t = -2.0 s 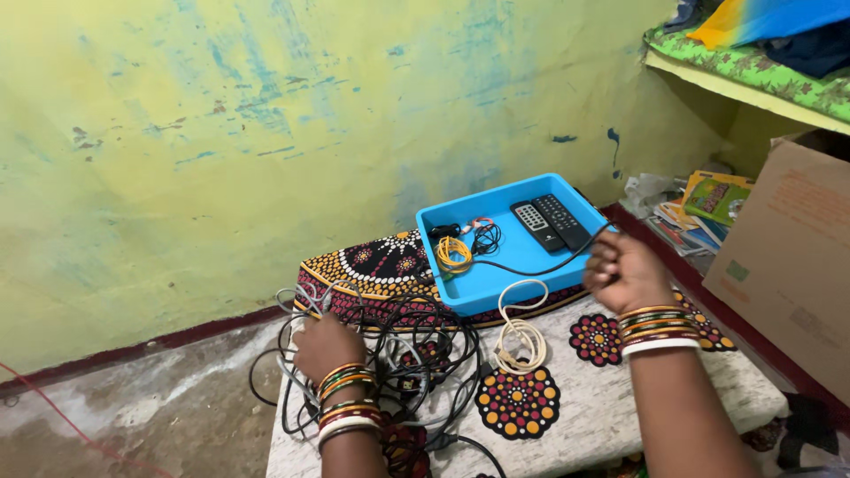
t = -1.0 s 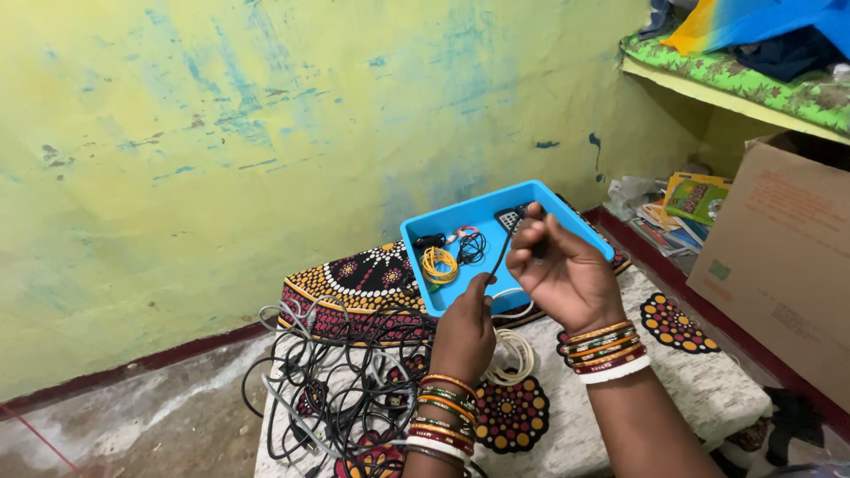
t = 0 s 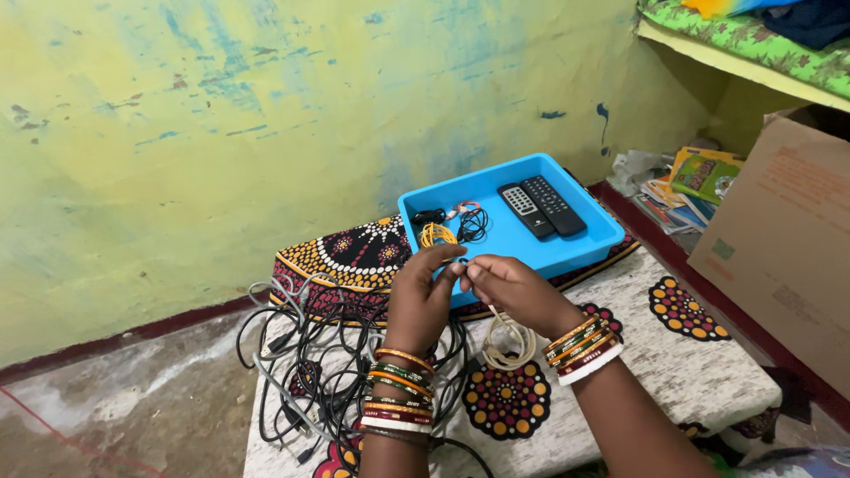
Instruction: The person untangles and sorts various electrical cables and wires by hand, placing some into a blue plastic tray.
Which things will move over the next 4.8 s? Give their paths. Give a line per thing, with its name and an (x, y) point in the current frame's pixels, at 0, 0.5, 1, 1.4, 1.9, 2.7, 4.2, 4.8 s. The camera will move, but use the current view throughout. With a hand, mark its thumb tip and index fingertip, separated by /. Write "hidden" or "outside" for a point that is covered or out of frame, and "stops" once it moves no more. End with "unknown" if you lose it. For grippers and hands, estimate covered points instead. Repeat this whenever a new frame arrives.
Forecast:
black cable with plugs: (464, 264) (472, 267) (484, 251) (487, 266) (480, 249) (488, 229) (499, 238) (527, 230)
left hand: (460, 265)/(462, 251) (466, 256)/(458, 268) (454, 245)/(457, 254) (446, 234)/(456, 243) (445, 235)/(464, 254) (460, 233)/(483, 229) (470, 238)/(471, 240) (519, 296)/(512, 294)
right hand: (471, 271)/(463, 292) (485, 256)/(482, 279) (497, 243)/(491, 264) (497, 245)/(486, 254) (504, 235)/(481, 244) (522, 209)/(509, 199) (519, 232)/(514, 247) (518, 226)/(516, 222)

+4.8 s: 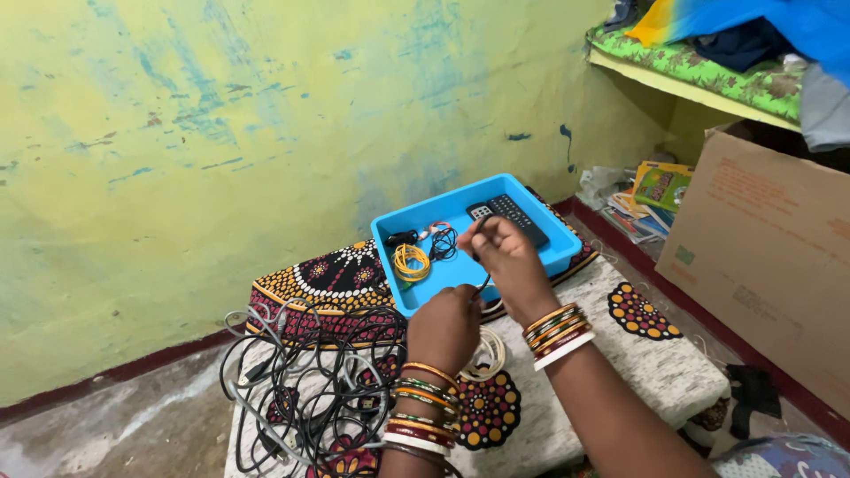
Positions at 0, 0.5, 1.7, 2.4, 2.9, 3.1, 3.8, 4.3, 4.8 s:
black cable with plugs: (483, 239) (445, 269) (503, 280) (527, 230) (453, 288) (457, 281) (476, 272) (491, 241) (511, 216)
left hand: (479, 301)/(473, 300) (437, 271)/(429, 277) (491, 335)/(487, 316) (490, 316)/(491, 305) (463, 281)/(445, 275) (453, 263)/(450, 271) (450, 253)/(457, 274) (466, 279)/(467, 273) (484, 287)/(488, 276)
right hand: (474, 236)/(472, 232) (447, 279)/(437, 287) (525, 256)/(507, 250) (517, 235)/(517, 218) (470, 278)/(461, 300) (472, 266)/(457, 288) (495, 257)/(485, 281) (533, 213)/(504, 218) (511, 212)/(496, 200)

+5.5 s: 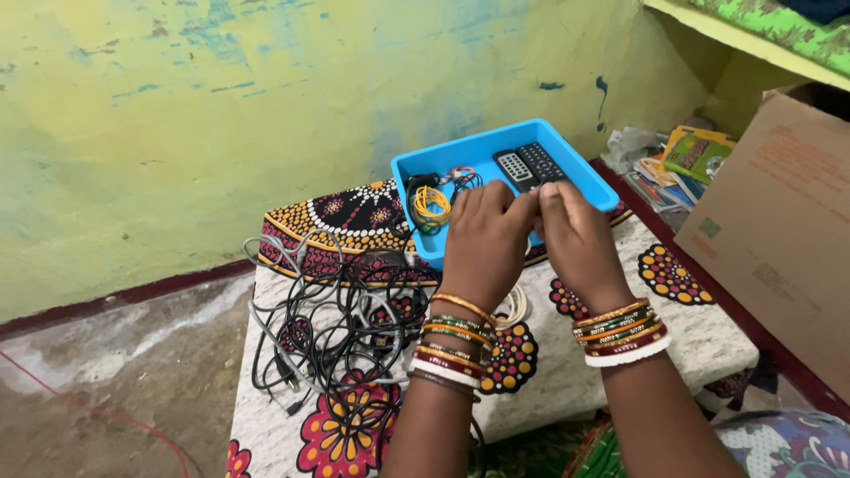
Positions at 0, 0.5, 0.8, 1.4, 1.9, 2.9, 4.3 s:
black cable with plugs: (534, 202) (503, 253) (509, 266) (542, 223) (577, 203) (564, 207) (562, 172)
left hand: (526, 217)/(532, 205) (502, 241)/(491, 235) (496, 231)/(483, 256) (515, 238)/(516, 227) (522, 253)/(521, 248) (510, 251)/(504, 247) (532, 248)/(549, 236)
right hand: (549, 186)/(536, 209) (508, 214)/(493, 257) (519, 222)/(520, 267) (582, 201)/(577, 221) (625, 196)/(594, 173) (544, 227)/(542, 199) (536, 188)/(542, 160)

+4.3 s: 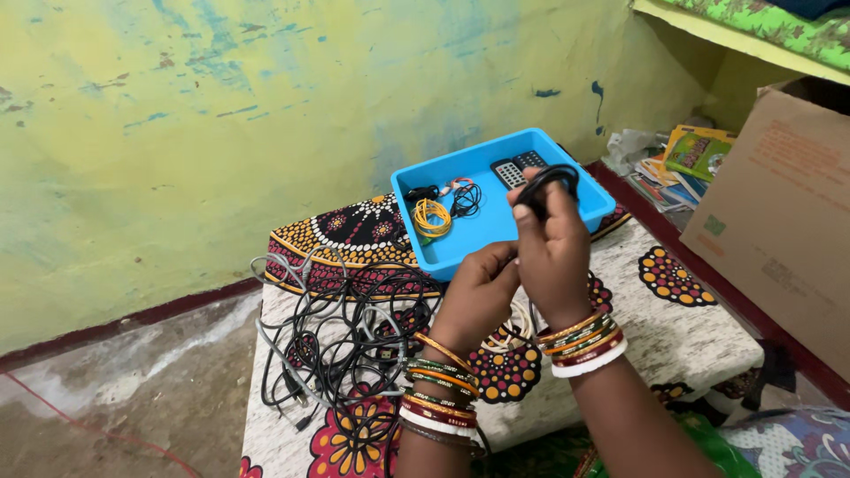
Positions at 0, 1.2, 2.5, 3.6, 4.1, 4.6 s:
black cable with plugs: (547, 189) (497, 256) (511, 224) (505, 263) (477, 279) (462, 276)
left hand: (523, 262)/(539, 250) (469, 241)/(492, 255) (462, 283)/(471, 283) (476, 256)/(482, 265) (467, 275)/(474, 273) (446, 272)/(461, 268)
right hand: (522, 205)/(526, 177) (518, 235)/(509, 265) (487, 225)/(494, 229) (522, 214)/(514, 256) (485, 244)/(483, 275) (478, 243)/(463, 267)

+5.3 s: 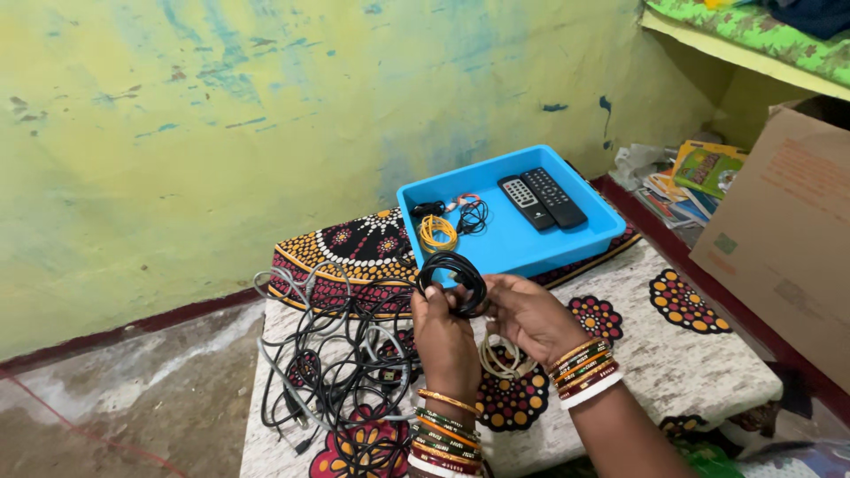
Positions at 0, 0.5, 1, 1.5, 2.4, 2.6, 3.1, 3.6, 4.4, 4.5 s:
black cable with plugs: (450, 283) (428, 291) (436, 290) (476, 300) (441, 288) (430, 282) (417, 273) (452, 268) (499, 289) (496, 296)
left hand: (430, 288)/(441, 289) (399, 293)/(421, 299) (433, 290)/(433, 297) (470, 293)/(470, 294) (404, 286)/(421, 299) (393, 288)/(414, 296) (377, 285)/(401, 289) (418, 272)/(444, 283) (514, 312)/(486, 296) (515, 318)/(482, 299)
right hand: (493, 282)/(478, 284) (459, 303)/(451, 288) (456, 309)/(466, 299) (520, 264)/(471, 292) (520, 262)/(523, 266) (515, 260)/(522, 262) (503, 262)/(512, 264) (466, 296)/(471, 282) (499, 287)/(503, 288) (499, 288)/(498, 293)

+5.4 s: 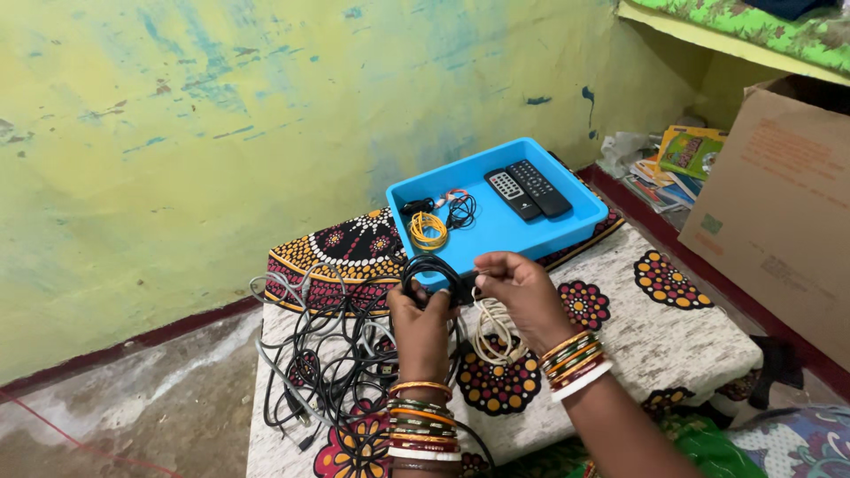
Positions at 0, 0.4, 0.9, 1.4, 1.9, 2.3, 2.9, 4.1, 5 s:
black cable with plugs: (433, 281) (445, 271) (423, 256) (437, 256) (447, 237) (464, 201) (461, 254) (449, 249) (449, 249)
left hand: (446, 287)/(423, 282) (448, 285)/(433, 274) (442, 262)/(408, 258) (451, 260)/(424, 255) (437, 249)/(440, 248) (439, 220)/(441, 220) (437, 231)/(433, 224) (422, 233)/(419, 227) (420, 231)/(416, 223)
right hand: (478, 280)/(475, 264) (489, 266)/(496, 254) (464, 274)/(468, 268) (479, 265)/(477, 254) (483, 252)/(481, 242) (503, 219)/(499, 215) (485, 262)/(477, 259) (466, 234)/(462, 230) (467, 225)/(472, 235)

